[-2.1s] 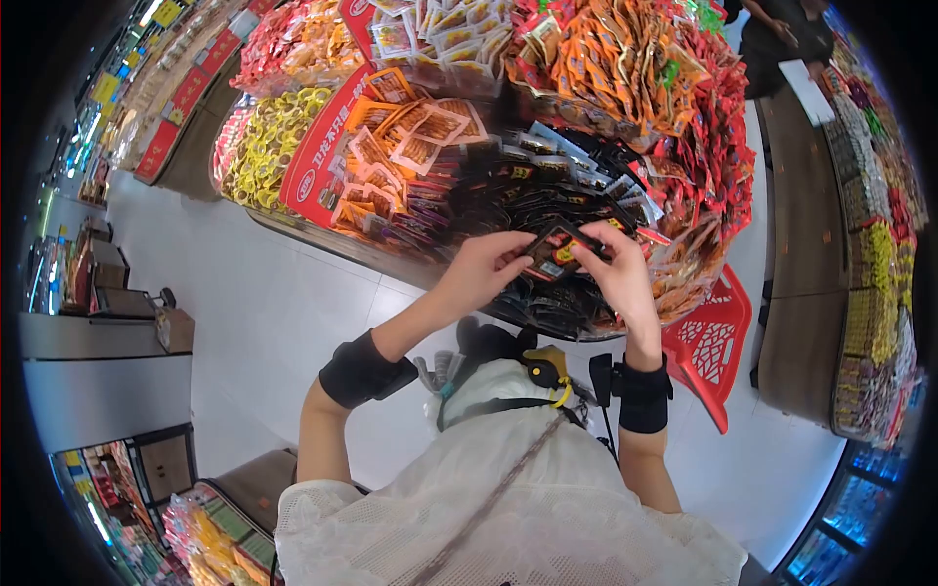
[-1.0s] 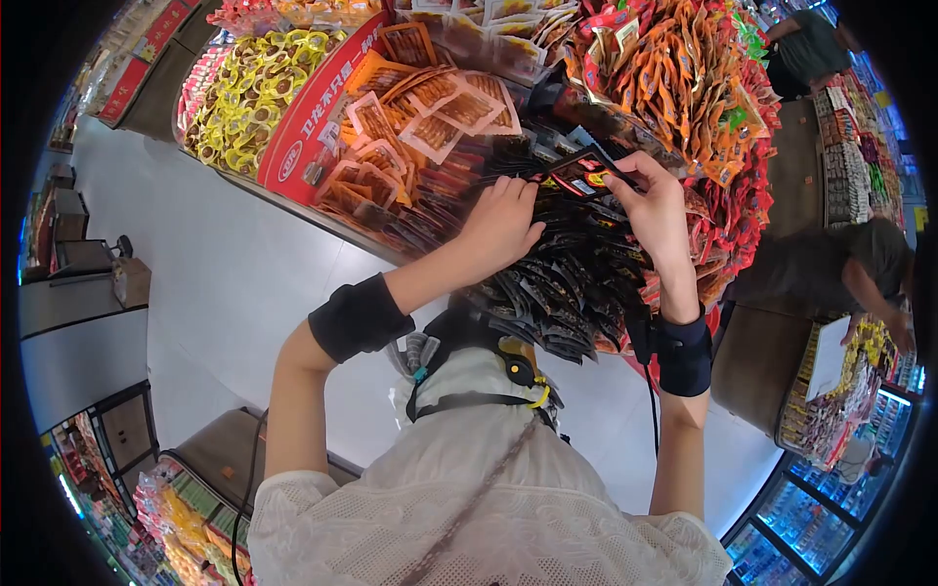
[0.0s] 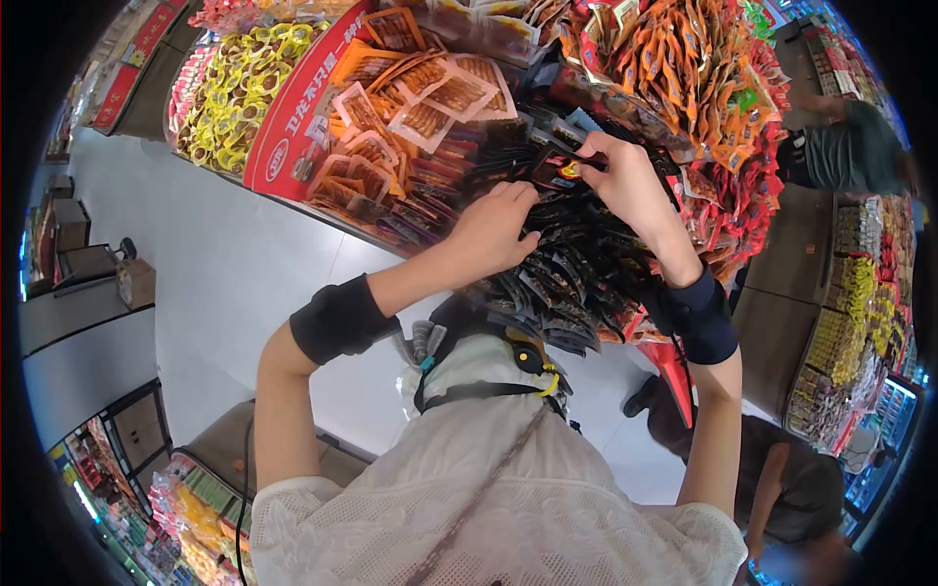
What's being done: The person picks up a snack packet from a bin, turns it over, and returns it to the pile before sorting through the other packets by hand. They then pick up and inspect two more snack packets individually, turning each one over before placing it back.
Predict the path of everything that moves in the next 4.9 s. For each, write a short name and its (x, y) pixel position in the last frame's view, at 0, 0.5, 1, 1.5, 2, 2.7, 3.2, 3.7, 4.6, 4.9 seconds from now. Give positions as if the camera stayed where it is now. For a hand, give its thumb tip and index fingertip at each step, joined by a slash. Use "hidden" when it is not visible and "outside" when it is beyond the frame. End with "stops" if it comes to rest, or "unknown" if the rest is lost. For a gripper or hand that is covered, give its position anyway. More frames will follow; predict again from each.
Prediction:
black snack packet with yellow and red label: (563, 168) (556, 177) (555, 184) (549, 185) (547, 187) (540, 181) hidden hidden hidden hidden
left hand: (534, 237)/(534, 200) (536, 239)/(534, 202) (537, 237)/(534, 202) (536, 239)/(535, 198) (538, 240)/(536, 199) (524, 228)/(522, 201) (520, 249)/(525, 211) stops
right hand: (583, 165)/(588, 153) (579, 178)/(581, 165) (575, 182)/(580, 172) (571, 178)/(570, 175) (572, 177)/(571, 176) (565, 182)/(568, 171) (531, 171)/(525, 166) (527, 173)/(521, 166) (527, 183)/(524, 174) (677, 242)/(682, 224)

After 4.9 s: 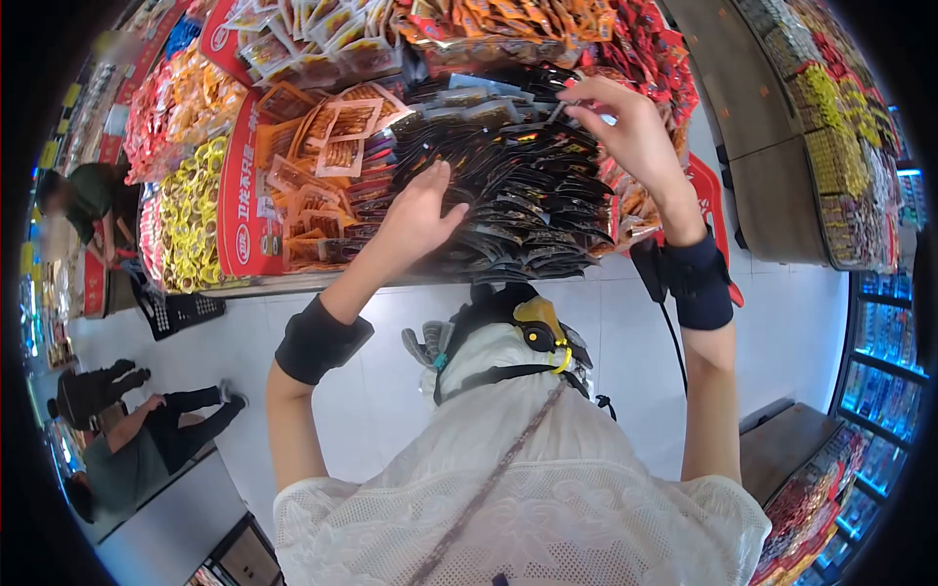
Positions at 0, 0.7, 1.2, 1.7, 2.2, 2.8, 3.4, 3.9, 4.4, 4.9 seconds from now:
black snack packet with yellow label and silver-edged back: hidden hidden hidden (596, 204) (592, 205) (584, 159) (546, 181) (510, 138) (537, 157) (530, 176)
left hand: (462, 206)/(443, 161) (522, 200)/(528, 181) (537, 206)/(545, 192) (566, 219)/(575, 213) (563, 223)/(571, 218) (545, 180)/(547, 161) (516, 203)/(525, 194) (488, 170)/(487, 156) (531, 226)/(533, 189) (501, 183)/(497, 161)
right hand: (573, 113)/(567, 96) (623, 199)/(621, 190) (628, 214)/(627, 204) (619, 217)/(620, 205) (622, 206)/(625, 197) (629, 134)/(623, 132) (581, 147)/(578, 148) (591, 131)/(575, 127) (563, 149)/(552, 137) (560, 156)/(551, 138)

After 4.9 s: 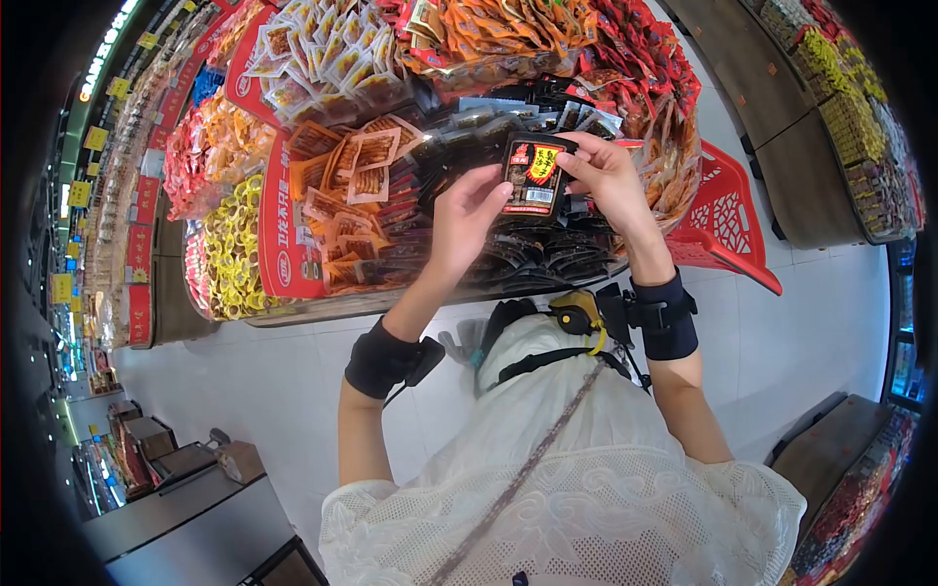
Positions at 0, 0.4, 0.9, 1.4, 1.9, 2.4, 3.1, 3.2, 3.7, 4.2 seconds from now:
black snack packet with yellow label and silver-edged back: (533, 179) (531, 182) (529, 186) (530, 185) (532, 183) (537, 167) (597, 141) (625, 143) (618, 185) (603, 192)
left hand: (507, 188)/(503, 169) (506, 187)/(510, 178) (505, 190)/(508, 180) (505, 192)/(510, 180) (507, 189)/(513, 178) (511, 170)/(514, 158) (524, 177)/(522, 168) (524, 197)/(525, 183) (551, 226)/(554, 195) (553, 233)/(553, 202)
right hand: (557, 155)/(548, 140) (551, 160)/(541, 147) (550, 161)/(540, 149) (552, 161)/(540, 151) (553, 159)/(543, 151) (558, 142)/(551, 134) (624, 132)/(622, 121) (649, 137)/(649, 127) (636, 188)/(638, 178) (623, 195)/(623, 181)

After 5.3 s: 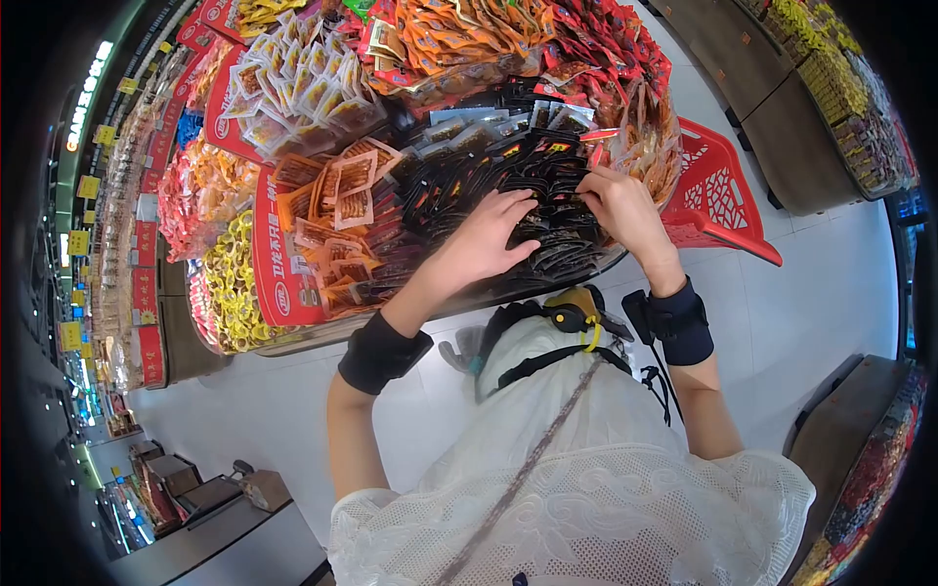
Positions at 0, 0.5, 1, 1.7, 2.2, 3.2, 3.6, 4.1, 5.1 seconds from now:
black snack packet with yellow label and barcode: hidden hidden hidden (579, 146) (529, 151) (487, 194) (487, 200) stops
left hand: (533, 243)/(536, 203) (535, 244)/(537, 196) (532, 227)/(534, 194) (518, 217)/(518, 193) (511, 187)/(507, 162) (452, 172)/(455, 166) (453, 178)/(460, 174) (449, 178)/(458, 184) (453, 177)/(464, 179)
right hand: (589, 196)/(584, 190) (592, 196)/(592, 192) (596, 170)/(599, 163) (601, 144)/(602, 135) (573, 140)/(576, 140) (514, 221)/(509, 207) (513, 226)/(503, 208) (508, 239)/(503, 215) (509, 234)/(493, 193)

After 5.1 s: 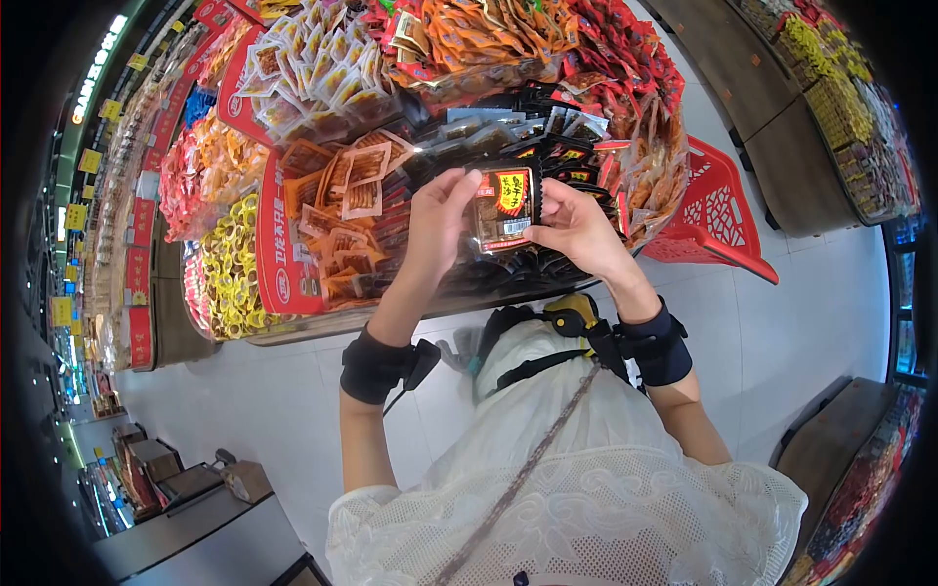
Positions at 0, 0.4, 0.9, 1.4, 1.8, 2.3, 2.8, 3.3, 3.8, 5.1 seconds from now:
black snack packet with yellow label and barcode: (504, 205) (504, 206) (506, 209) (506, 211) (506, 212) (504, 212) (505, 211) (506, 209) (526, 165) (518, 166)
left hand: (474, 173)/(484, 177) (474, 174)/(484, 178) (474, 176)/(484, 181) (474, 176)/(485, 182) (474, 176)/(485, 182) (473, 178)/(484, 182) (474, 176)/(483, 181) (475, 176)/(483, 180) (500, 188)/(494, 161) (500, 197)/(500, 172)
right hand: (526, 234)/(512, 192) (527, 232)/(512, 192) (525, 235)/(513, 194) (526, 238)/(512, 191) (525, 238)/(514, 198) (525, 239)/(512, 196) (525, 236)/(513, 195) (526, 236)/(511, 193) (536, 201)/(535, 168) (571, 178)/(545, 177)

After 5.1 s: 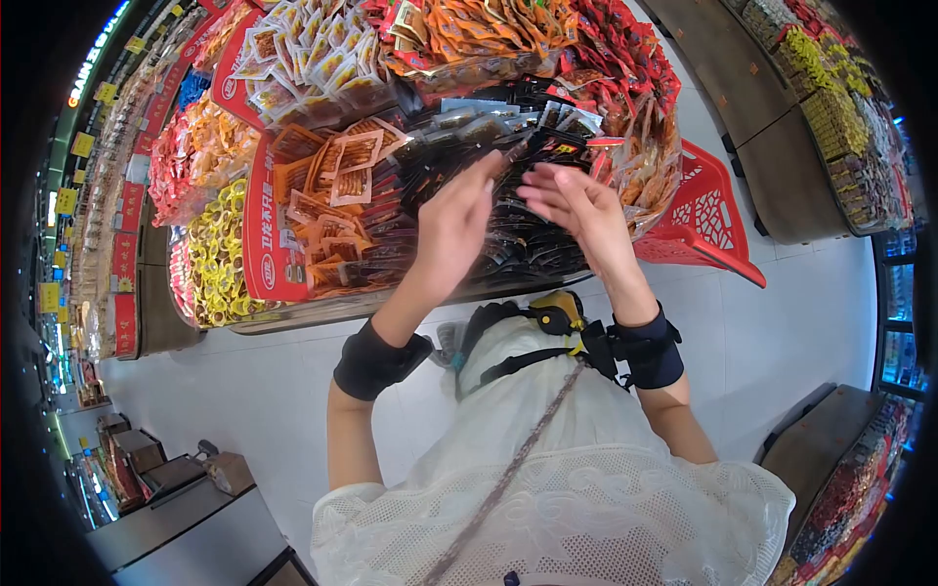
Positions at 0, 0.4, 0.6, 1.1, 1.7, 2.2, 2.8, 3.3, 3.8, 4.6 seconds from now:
black snack packet with yellow label and barcode: (511, 155) (599, 173) (647, 156) (647, 157) (622, 146) (577, 153) (562, 169) (568, 174) hidden hidden
left hand: (492, 186)/(493, 161) (545, 206)/(556, 178) (523, 168)/(522, 157) (546, 173)/(544, 164) (554, 195)/(561, 184) (558, 200)/(558, 182) (571, 204)/(552, 177) (564, 191)/(557, 179) (570, 195)/(557, 181) (561, 166)/(552, 162)
right hand: (564, 170)/(538, 168) (625, 179)/(616, 161) (672, 164)/(668, 148) (669, 157)/(667, 147) (643, 144)/(642, 133) (592, 151)/(590, 140) (574, 164)/(570, 157) (577, 164)/(578, 159) (577, 159)/(575, 155) (584, 164)/(584, 162)

